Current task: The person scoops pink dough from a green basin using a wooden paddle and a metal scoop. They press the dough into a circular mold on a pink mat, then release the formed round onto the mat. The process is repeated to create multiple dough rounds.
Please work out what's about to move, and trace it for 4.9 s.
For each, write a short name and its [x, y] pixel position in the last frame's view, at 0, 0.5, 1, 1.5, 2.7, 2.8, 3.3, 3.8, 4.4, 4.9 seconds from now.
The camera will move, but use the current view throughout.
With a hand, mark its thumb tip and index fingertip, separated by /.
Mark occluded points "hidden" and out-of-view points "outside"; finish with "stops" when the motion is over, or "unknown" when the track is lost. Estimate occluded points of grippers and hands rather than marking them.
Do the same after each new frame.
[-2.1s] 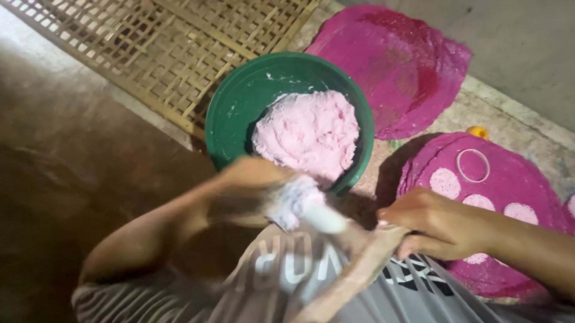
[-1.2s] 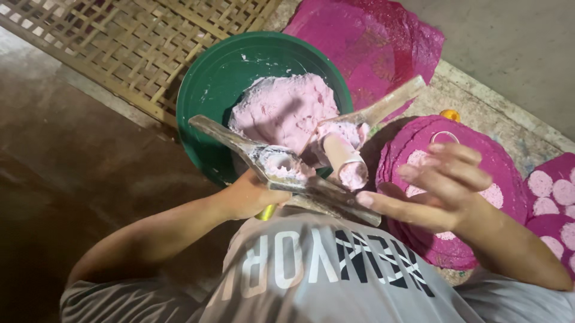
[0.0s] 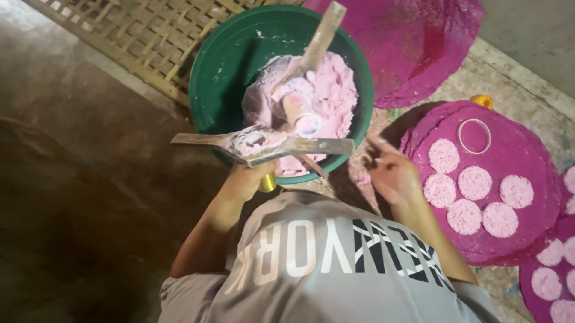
dough press barrel with brass tube and handles: [257, 146] [265, 140] [227, 121] [225, 121] [284, 136] [269, 129] [264, 123] [238, 104] [258, 90] [259, 95]
wooden press plunger with white piston: [296, 92] [294, 80] [228, 66] [225, 67] [314, 98] [299, 86] [289, 81] [254, 56] [240, 12] [258, 17]
small wooden-handled spatula: [311, 164] [311, 164] [311, 164] [278, 109] [303, 134] [307, 137] [303, 137] [327, 122] [302, 83] [305, 98]
left hand: [274, 165]/[275, 153] [290, 148]/[289, 130] [251, 113]/[235, 99] [246, 111]/[224, 96] [299, 139]/[295, 113] [292, 135]/[288, 115] [279, 136]/[271, 96] [265, 108]/[253, 87] [266, 85]/[247, 61] [254, 89]/[214, 41]
right hand: [382, 158]/[371, 136] [348, 134]/[345, 117] [328, 123]/[311, 107] [312, 125]/[300, 109] [327, 143]/[323, 133] [354, 143]/[349, 134] [352, 146]/[349, 138] [354, 136]/[345, 122] [321, 110]/[318, 90] [324, 117]/[316, 98]

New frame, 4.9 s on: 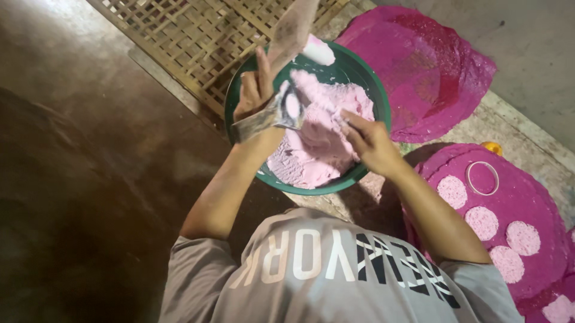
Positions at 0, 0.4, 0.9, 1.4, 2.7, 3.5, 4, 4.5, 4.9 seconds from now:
dough press barrel with brass tube and handles: [287, 107] [287, 115] [225, 77] [371, 185] [562, 296] [574, 284] [557, 295] [476, 253] [478, 261]
wooden press plunger with white piston: [296, 38] [303, 42] [241, 28] [513, 197] outside outside outside [528, 274] [521, 262]
small wooden-handled spatula: [332, 112] [349, 109] [333, 133] hidden [322, 159] stops
thin white ring mold: [482, 179] [482, 179] [482, 179] [482, 179] [482, 179] [383, 127] [444, 224] [449, 230] [449, 230]
stack of round magenta mats with dough rounds: [487, 222] [487, 222] [487, 222] [487, 222] [464, 228] [495, 234] stops
left hand: [283, 101]/[255, 54] [277, 101]/[264, 54] [254, 88]/[247, 72] [370, 199]/[389, 185] [413, 181]/[409, 169] [375, 148]/[372, 144] [419, 237]/[424, 238] [460, 207]/[476, 190] [467, 194]/[485, 182]
right hand: [345, 134]/[339, 116] [363, 126]/[349, 117] [352, 139]/[337, 129] [545, 196]/[559, 131] outside/[527, 300] outside/[544, 299] outside/[521, 322] [536, 320]/[476, 289] [539, 297]/[494, 303]

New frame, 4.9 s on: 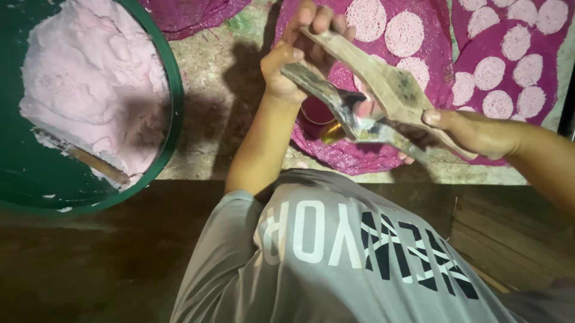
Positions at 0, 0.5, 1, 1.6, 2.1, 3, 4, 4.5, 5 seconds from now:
dough press barrel with brass tube and handles: [358, 118] [312, 100] [317, 83] [328, 81] [305, 74] [476, 62] [323, 69] [327, 53] [340, 51]
wooden press plunger with white piston: [397, 92] [338, 84] [346, 69] [358, 65] [341, 67] [522, 78] [343, 50] [346, 32] [362, 27]
thin white ring mold: [318, 106] [318, 106] [318, 106] [318, 106] [318, 106] [334, 50] [333, 67] stops
left hand: [298, 55]/[305, 23] [223, 30]/[244, 29] outside/[262, 13] outside/[276, 10] outside [329, 82]/[327, 7] outside/[270, 7] outside outside
right hand: [428, 113]/[400, 130] [369, 99]/[372, 127] [370, 88]/[377, 111] [379, 84]/[385, 112] [369, 86]/[350, 90] [516, 124]/[470, 95] [366, 60]/[374, 83] [369, 49]/[378, 64] [383, 36]/[389, 63]

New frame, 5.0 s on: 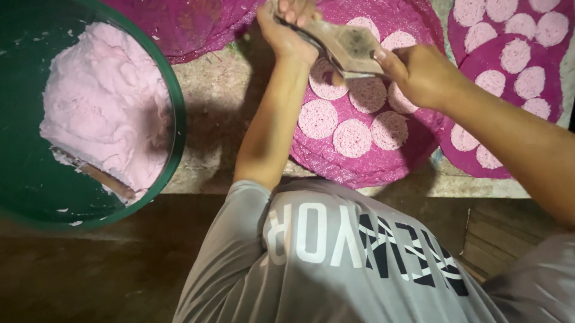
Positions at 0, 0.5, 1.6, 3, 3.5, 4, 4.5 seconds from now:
dough press barrel with brass tube and handles: [334, 68] [330, 54] [451, 89] [287, 257] [121, 283] outside outside
wooden press plunger with white piston: [354, 45] [349, 36] [481, 85] outside outside outside outside
small wooden-handled spatula: [101, 177] [101, 177] [101, 177] [101, 177] [101, 177] [101, 177] [36, 168]
thin white ring mold: [329, 79] [329, 79] [334, 90] [322, 41] stops
left hand: outside/[280, 11] outside [332, 112]/[317, 54] [322, 248]/[342, 222] [195, 289]/[207, 273] outside/[11, 222] outside
right hand: [375, 53]/[384, 76] [379, 47]/[386, 71] [475, 128]/[436, 128] [391, 306]/[402, 252] outside/[319, 315] [33, 221]/[15, 201] [60, 195]/[44, 188]

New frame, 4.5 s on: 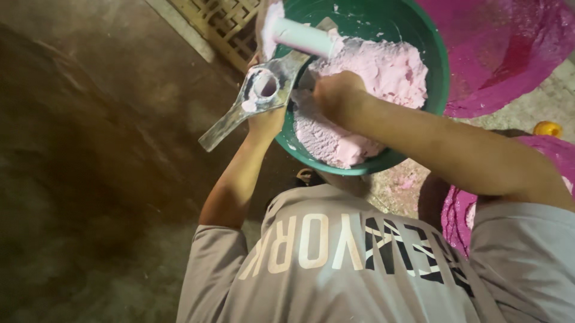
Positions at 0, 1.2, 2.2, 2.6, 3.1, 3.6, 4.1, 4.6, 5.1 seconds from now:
dough press barrel with brass tube and handles: [265, 86] [335, 113] [334, 102] [335, 93] [319, 61] [275, 23] [395, 158] [454, 225] outside
wooden press plunger with white piston: [280, 30] [382, 71] [382, 53] [371, 44] [339, 2] outside [531, 170] [514, 261] outside
small wooden-handled spatula: [307, 83] [370, 120] [396, 93] [383, 108] [354, 125] [346, 127] [337, 133] [329, 139] [329, 139]
stack of round magenta mats with dough rounds: [517, 202] [517, 202] [517, 202] [517, 202] [517, 202] [517, 202] [517, 202] [517, 202] [502, 221]
left hand: [289, 83]/[278, 68] [352, 121]/[354, 94] [355, 108]/[357, 72] [350, 92]/[346, 53] [323, 66]/[327, 28] [298, 32]/[281, 15] [393, 180]/[412, 166] [444, 261]/[475, 255] [500, 155]/[499, 147]
right hand: [315, 106]/[310, 96] [412, 137]/[402, 122] [466, 129]/[457, 112] [424, 138]/[418, 124] [379, 140]/[374, 111] [360, 142]/[350, 114] outside [502, 278]/[549, 262] outside/[538, 287]

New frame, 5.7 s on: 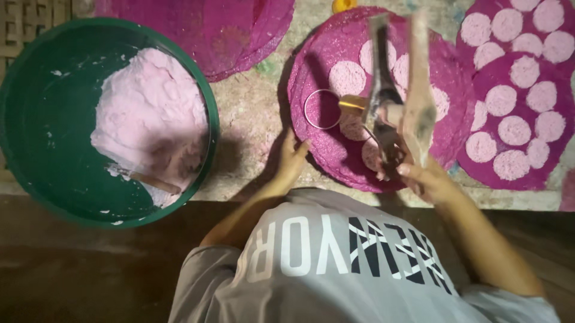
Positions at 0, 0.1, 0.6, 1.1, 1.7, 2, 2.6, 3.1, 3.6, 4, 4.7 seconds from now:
dough press barrel with brass tube and handles: [377, 108] [357, 115] [338, 122] [317, 118] [305, 110] [320, 107] [303, 102] [412, 105] [283, 36] [228, 26] [248, 21]
wooden press plunger with white piston: [416, 115] [398, 113] [364, 103] [336, 103] [325, 99] [344, 97] [330, 98] [453, 113] [263, 29] [211, 33] [230, 29]
thin white ring mold: [323, 109] [323, 109] [323, 109] [323, 109] [323, 109] [323, 109] [323, 109] [317, 123] [264, 171] [265, 165] [279, 159]
left hand: [307, 139]/[293, 120] [302, 124]/[279, 97] [272, 55]/[286, 56] [248, 62]/[268, 63] [251, 41]/[262, 49] [270, 46]/[280, 53] [260, 39]/[281, 39] [321, 145]/[310, 92] [273, 186]/[257, 146] [268, 171]/[259, 149] [321, 68]/[323, 46]
right hand: [401, 169]/[386, 139] [408, 162]/[376, 140] [392, 118]/[383, 152] [356, 116]/[364, 137] [343, 114]/[348, 129] [358, 109]/[368, 136] [348, 116]/[345, 127] [439, 158]/[416, 127] [280, 68]/[301, 46] [256, 62]/[262, 31] [467, 109]/[476, 103]

